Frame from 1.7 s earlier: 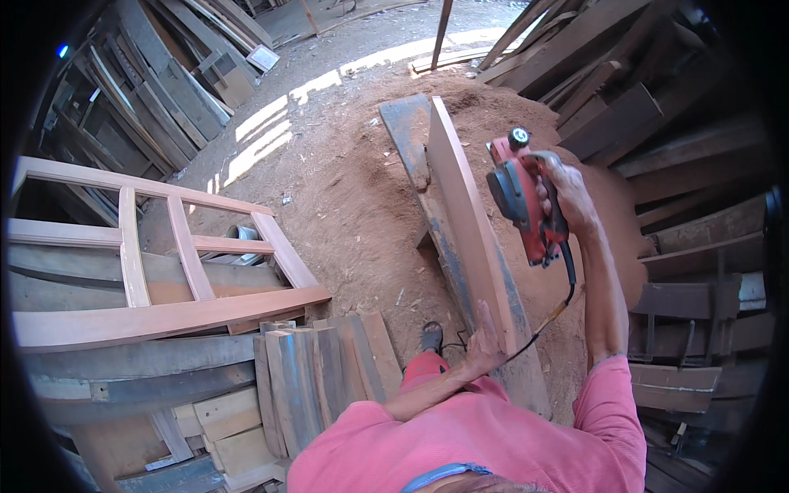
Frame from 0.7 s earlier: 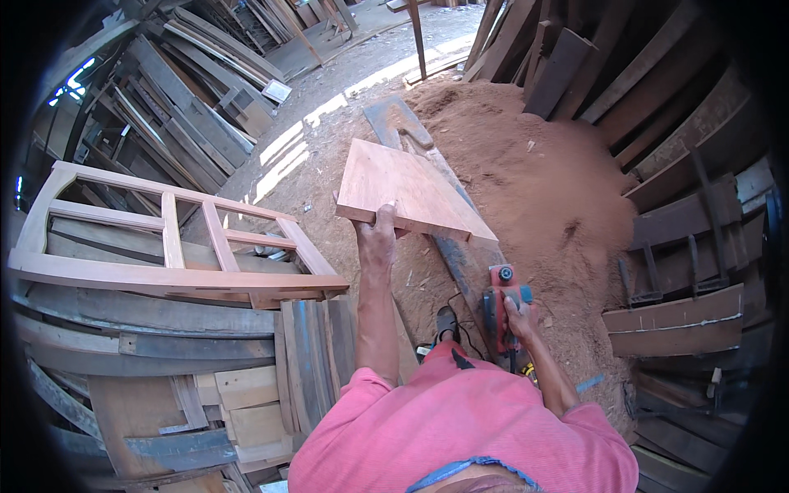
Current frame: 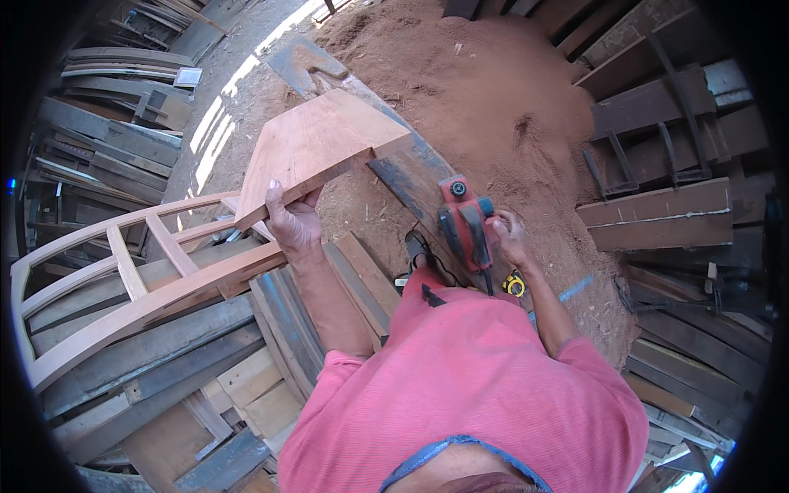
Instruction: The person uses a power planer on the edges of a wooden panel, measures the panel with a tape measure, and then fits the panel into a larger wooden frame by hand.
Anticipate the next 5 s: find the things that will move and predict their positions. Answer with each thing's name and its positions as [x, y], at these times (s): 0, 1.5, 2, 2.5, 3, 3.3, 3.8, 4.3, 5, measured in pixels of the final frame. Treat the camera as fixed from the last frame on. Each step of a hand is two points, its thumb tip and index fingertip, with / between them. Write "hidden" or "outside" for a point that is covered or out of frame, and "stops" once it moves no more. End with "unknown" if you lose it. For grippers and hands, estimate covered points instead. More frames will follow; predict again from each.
wooden panel: [318, 142] [321, 153] [308, 140] [310, 150] [298, 149] [298, 148] [299, 151] [280, 172] [288, 180]
metal try square: [572, 292] [572, 292] [590, 208] [262, 152] [249, 155] [264, 93] [276, 75] [324, 49] [559, 263]
left hand: [271, 183]/[273, 164] [347, 206]/[328, 176] [352, 213]/[315, 169] [349, 248]/[306, 195] [339, 251]/[294, 196] [336, 265]/[295, 211] [326, 280]/[291, 230] [300, 264]/[256, 228] [250, 237]/[242, 223]
right hand: [495, 227]/[500, 220] [542, 309]/[550, 307] [589, 212]/[599, 207] [345, 141]/[343, 134] [325, 143]/[321, 136] [323, 87]/[321, 80] [324, 64]/[321, 59] [362, 60]/[364, 61] [537, 282]/[542, 282]

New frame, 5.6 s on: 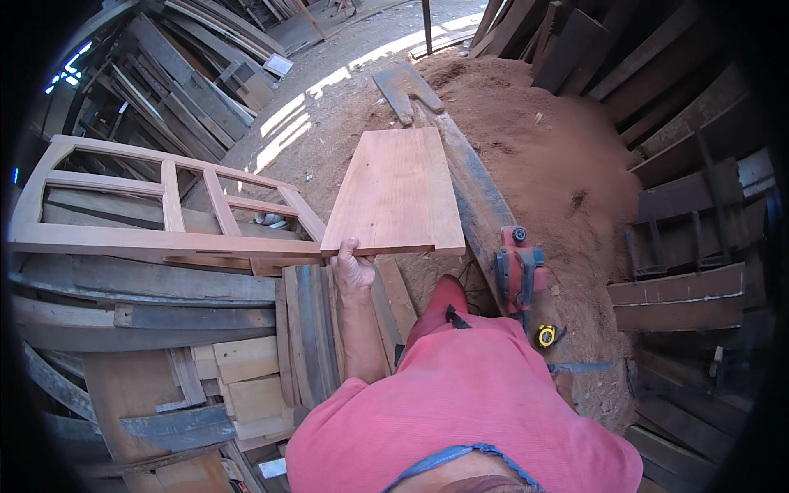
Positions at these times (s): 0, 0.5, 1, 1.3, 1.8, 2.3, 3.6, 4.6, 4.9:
wooden panel: [397, 191] [378, 196] [351, 183] [363, 180] [312, 145] [283, 141] [218, 186] [247, 229] [261, 235]
left hand: [351, 238]/[346, 226] [331, 244]/[331, 234] [290, 216]/[294, 214] [284, 199]/[292, 202] [282, 158]/[286, 158] [215, 189]/[217, 189] [294, 206]/[300, 208] [314, 231]/[314, 228] [323, 238]/[324, 235]
right hand: [552, 376]/[554, 375] [564, 232]/[566, 230] [434, 178]/[446, 171] [431, 176]/[445, 178] [331, 137]/[328, 117] [282, 123]/[293, 115] [206, 149]/[210, 156] [238, 191]/[237, 194] [242, 194]/[238, 201]

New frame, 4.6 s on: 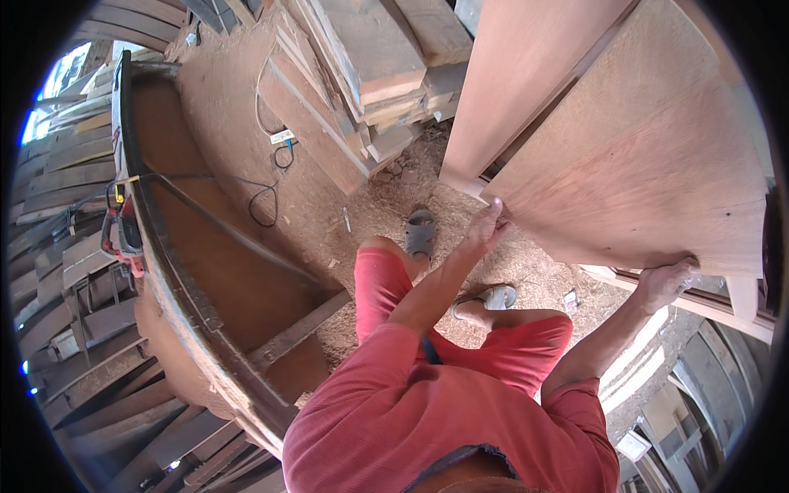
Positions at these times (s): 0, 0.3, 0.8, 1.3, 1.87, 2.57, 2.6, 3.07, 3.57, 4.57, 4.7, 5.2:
wooden panel: [641, 160] [605, 155] [618, 135] [618, 129] [618, 142] [626, 144] [627, 143] [631, 139] [623, 157] [616, 146] [622, 144] [594, 111]
left hand: [497, 198]/[505, 203] [489, 190]/[491, 196] [494, 179]/[494, 182] [490, 181]/[486, 185] [495, 185]/[489, 186] [498, 186]/[490, 189] [499, 186]/[490, 188] [495, 182]/[486, 177] [492, 180]/[486, 177] [493, 178]/[486, 177] [494, 178]/[488, 177] [469, 167]/[470, 166]
right hand: [685, 264]/[687, 252] [673, 256]/[682, 232] [658, 227]/[668, 223] [650, 226]/[653, 222] [661, 238]/[668, 230] [662, 233]/[669, 229] [662, 234]/[670, 229] [667, 234]/[682, 230] [726, 234]/[749, 236] [732, 207]/[757, 210] [731, 209]/[757, 212] [735, 221]/[744, 208]

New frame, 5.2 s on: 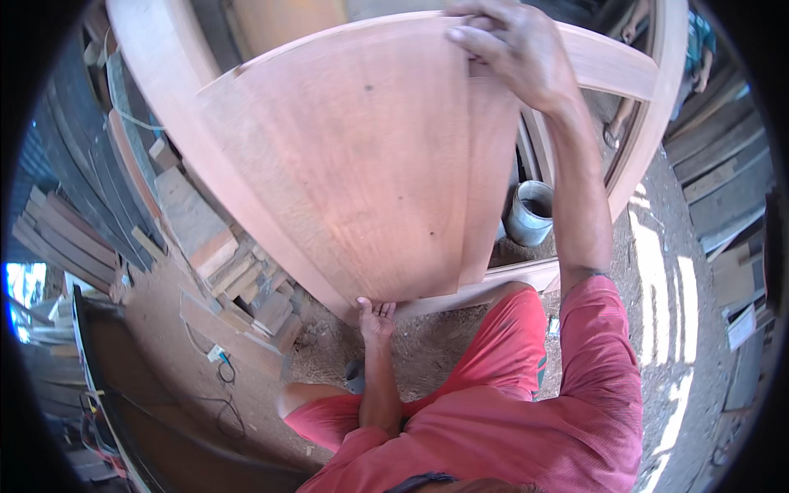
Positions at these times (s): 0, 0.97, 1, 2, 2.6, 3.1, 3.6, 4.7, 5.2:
wooden panel: [364, 154] [351, 159] [357, 158] [403, 164] [406, 165] [365, 163] [370, 162] [409, 157] [402, 181]
left hand: [356, 297]/[366, 297] [359, 298]/[367, 297] [360, 297]/[368, 297] [378, 287]/[384, 294] [379, 289]/[383, 295] [364, 294]/[371, 294] [366, 292]/[375, 292] [381, 293]/[363, 296] [373, 297]/[357, 298]
right hand: [467, 30]/[468, 17] [456, 28]/[453, 16] [460, 26]/[455, 15] [515, 10]/outside [502, 19]/outside [465, 45]/[463, 9] [482, 53]/[479, 34] [503, 126]/[508, 128] [486, 153]/[489, 143]

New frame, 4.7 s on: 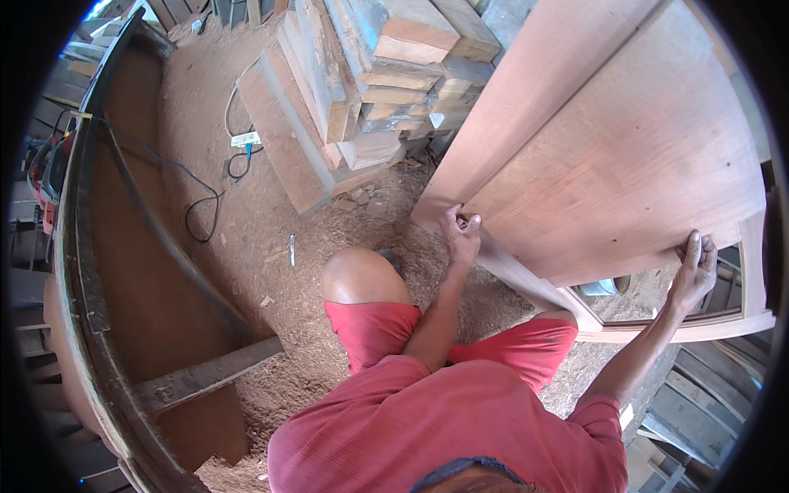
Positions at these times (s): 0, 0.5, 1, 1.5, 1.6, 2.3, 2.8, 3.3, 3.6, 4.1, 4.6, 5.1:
wooden panel: [629, 166] [604, 171] [584, 126] [598, 117] [597, 119] [599, 115] [601, 121] [606, 133] [605, 131] [590, 143] [672, 287] [680, 320]
left hand: [476, 218]/[458, 206] [465, 215]/[451, 203] [474, 191]/[454, 173] [482, 166]/[464, 156] [484, 166]/[466, 158] [480, 164]/[466, 158] [487, 167]/[468, 160] [492, 172]/[473, 159] [492, 170]/[471, 159] [464, 191]/[456, 208] [538, 276]/[536, 278] [566, 295]/[561, 297]
right hand: [698, 233]/[695, 234] [681, 234]/[683, 229] [628, 252]/[628, 244] [634, 245]/[634, 244] [635, 245]/[635, 244] [635, 245]/[635, 244] [635, 246]/[635, 245] [648, 244]/[652, 242] [643, 239]/[647, 236] [658, 257]/[649, 235] [701, 361]/[701, 343] [705, 377]/[703, 360]

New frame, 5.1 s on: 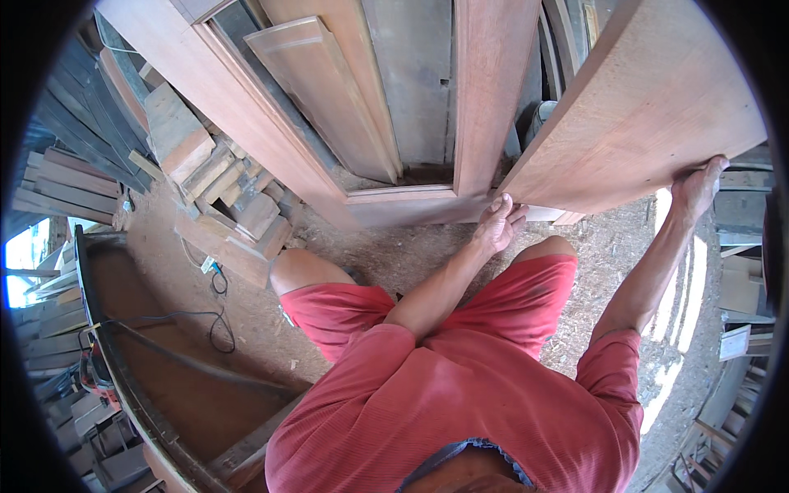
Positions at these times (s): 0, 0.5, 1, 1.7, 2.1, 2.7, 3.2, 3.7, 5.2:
wooden panel: [641, 117] [625, 93] [605, 69] [591, 77] [574, 51] [571, 37] [574, 41] [565, 33] [601, 61]
left hand: [505, 193]/[513, 195] [501, 190]/[505, 194] [498, 188]/[507, 193] [491, 185]/[496, 199] [477, 160]/[447, 137] [470, 98]/[417, 54] [476, 101]/[421, 50] [465, 96]/[410, 60] [518, 117]/[511, 83]
right hand: [725, 157]/[710, 138] [708, 127]/[693, 113] [673, 102]/[679, 100] [659, 103]/[667, 103] [650, 95]/[663, 97] [616, 85]/[656, 89] [612, 83]/[655, 87] [614, 84]/[652, 88] [650, 101]/[673, 104]

